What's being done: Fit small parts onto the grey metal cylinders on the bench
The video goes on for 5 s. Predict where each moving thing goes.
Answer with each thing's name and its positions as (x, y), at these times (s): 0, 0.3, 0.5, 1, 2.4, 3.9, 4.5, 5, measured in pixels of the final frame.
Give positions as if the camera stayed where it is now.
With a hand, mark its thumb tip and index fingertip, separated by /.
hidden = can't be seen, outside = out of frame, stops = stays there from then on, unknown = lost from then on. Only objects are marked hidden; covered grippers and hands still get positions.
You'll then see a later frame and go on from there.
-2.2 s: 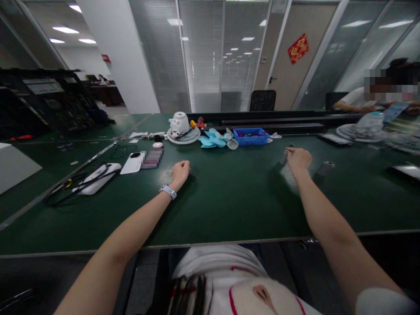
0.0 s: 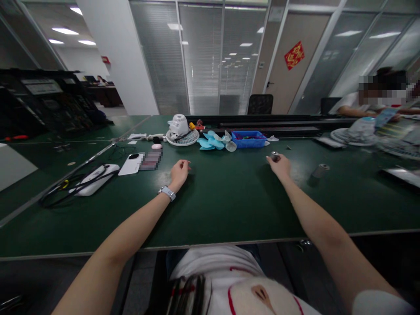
grey metal cylinder: (275, 157) (216, 170) (211, 175) (211, 176) hidden (279, 160) stops
small dark metal part: (275, 153) (216, 164) (215, 166) (211, 170) (201, 179) hidden hidden hidden
left hand: (186, 161)/(189, 163) (203, 165)/(203, 164) (211, 171)/(212, 169) (211, 167)/(207, 164) (185, 165)/(190, 163) stops
right hand: (266, 158)/(272, 157) (211, 174)/(213, 167) (206, 182)/(208, 176) (207, 183)/(208, 175) (265, 155)/(284, 146) (283, 153)/(280, 148) (279, 157)/(275, 154) (277, 160)/(272, 159)

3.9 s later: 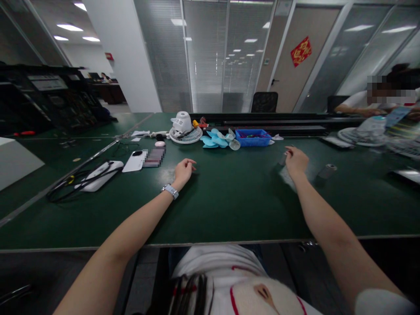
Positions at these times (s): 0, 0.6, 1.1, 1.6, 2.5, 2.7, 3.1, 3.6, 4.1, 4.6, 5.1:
grey metal cylinder: (283, 158) (283, 158) (283, 158) (283, 158) (242, 160) (222, 169) (215, 174) (220, 173) (286, 158) (282, 158) (282, 158)
small dark metal part: hidden hidden hidden hidden hidden (222, 164) (216, 168) (209, 172) (209, 178) (209, 178) hidden
left hand: (190, 164)/(195, 163) (189, 164)/(195, 163) (190, 164)/(195, 163) (190, 164)/(196, 163) (194, 158)/(196, 167) (203, 161)/(204, 164) (216, 167)/(216, 166) (206, 174)/(207, 171) (188, 160)/(194, 161) (186, 164)/(190, 167) (188, 165)/(192, 167)
right hand: (288, 153)/(286, 147) (284, 156)/(280, 153) (281, 159)/(276, 158) (281, 159)/(280, 152) (240, 161)/(244, 156) (220, 172)/(222, 166) (213, 180)/(214, 172) (218, 175)/(220, 167) (279, 158)/(286, 155) (217, 180)/(210, 170) (239, 166)/(228, 164)

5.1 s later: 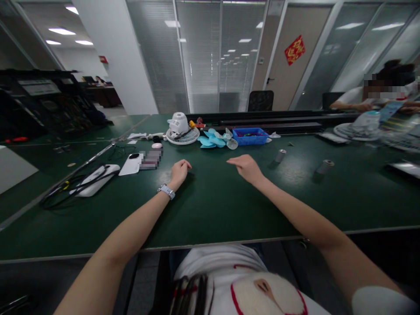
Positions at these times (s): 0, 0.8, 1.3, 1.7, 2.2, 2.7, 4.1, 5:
grey metal cylinder: (280, 156) (280, 156) (280, 156) (280, 156) (282, 156) (283, 155) (213, 175) (283, 156)
small dark metal part: hidden hidden hidden hidden (283, 150) (283, 151) (209, 167) (205, 177)
left hand: (185, 165)/(190, 168) (187, 166)/(191, 168) (187, 166)/(191, 168) (187, 166)/(191, 168) (186, 166)/(191, 168) (187, 166)/(192, 168) (209, 168)/(206, 165) (193, 161)/(193, 160)
right hand: (237, 165)/(227, 164) (283, 150)/(276, 147) (278, 153)/(273, 151) (276, 154)/(279, 146) (275, 156)/(283, 153) (276, 156)/(280, 153) (209, 183)/(209, 173) (275, 155)/(283, 152)

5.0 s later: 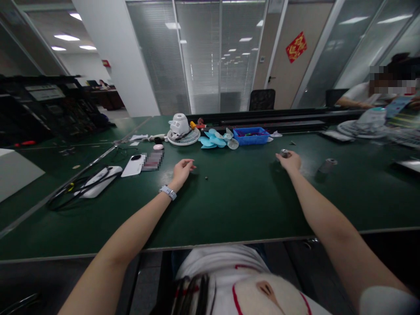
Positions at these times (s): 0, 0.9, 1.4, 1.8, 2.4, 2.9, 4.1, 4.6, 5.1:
grey metal cylinder: (285, 155) (281, 156) (281, 156) (281, 156) (281, 156) (281, 156) (285, 155) (225, 166) (215, 175)
small dark metal part: (206, 178) hidden hidden hidden hidden hidden (285, 151) (225, 161) (216, 167)
left hand: (193, 161)/(193, 161) (194, 163)/(194, 162) (194, 163)/(195, 163) (194, 163)/(195, 163) (194, 163)/(194, 162) (194, 163)/(195, 162) (194, 163)/(195, 163) (197, 163)/(197, 163) (216, 171)/(216, 169)
right hand: (277, 155)/(285, 151) (221, 174)/(212, 175) (288, 147)/(287, 136) (286, 149)/(286, 138) (286, 150)/(282, 146) (282, 150)/(280, 147) (276, 155)/(285, 154) (220, 169)/(224, 163) (209, 180)/(212, 172)

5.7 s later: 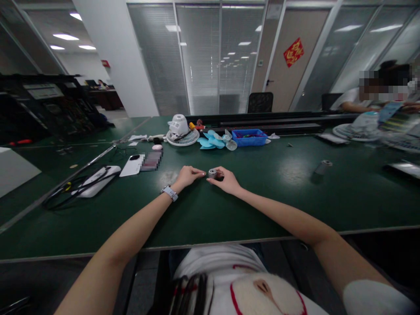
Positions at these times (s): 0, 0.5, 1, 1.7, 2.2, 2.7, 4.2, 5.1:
grey metal cylinder: (212, 175) (254, 154) (274, 155) (271, 157) (271, 157) (271, 157) (271, 157) (275, 155)
small dark metal part: (205, 174) (203, 175) (203, 175) (199, 176) hidden hidden hidden (276, 151)
left hand: (204, 174)/(205, 173) (192, 162)/(194, 162) stops
right hand: (208, 181)/(211, 172) (247, 157)/(252, 152) (267, 158)/(275, 153) (204, 181)/(195, 180) (268, 149)/(262, 144) (274, 151)/(270, 146) (267, 159)/(271, 147) (269, 157)/(277, 152)

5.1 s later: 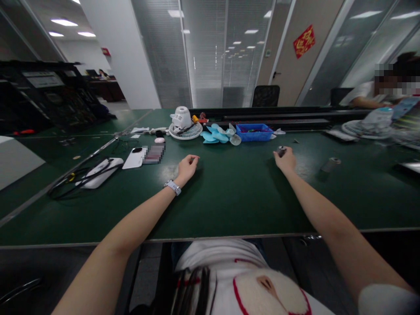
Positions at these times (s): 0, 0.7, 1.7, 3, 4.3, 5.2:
grey metal cylinder: (281, 151) (273, 150) (217, 169) (282, 153) (282, 153) hidden
small dark metal part: (282, 147) (273, 146) (213, 161) (205, 171) hidden hidden
left hand: (197, 158)/(198, 159) (196, 159)/(198, 158) (212, 163)/(209, 154) (199, 158)/(199, 159) stops
right hand: (274, 153)/(282, 149) (264, 151)/(271, 146) (214, 176)/(213, 165) (228, 166)/(225, 156) (287, 146)/(283, 143) (288, 147)/(284, 143)

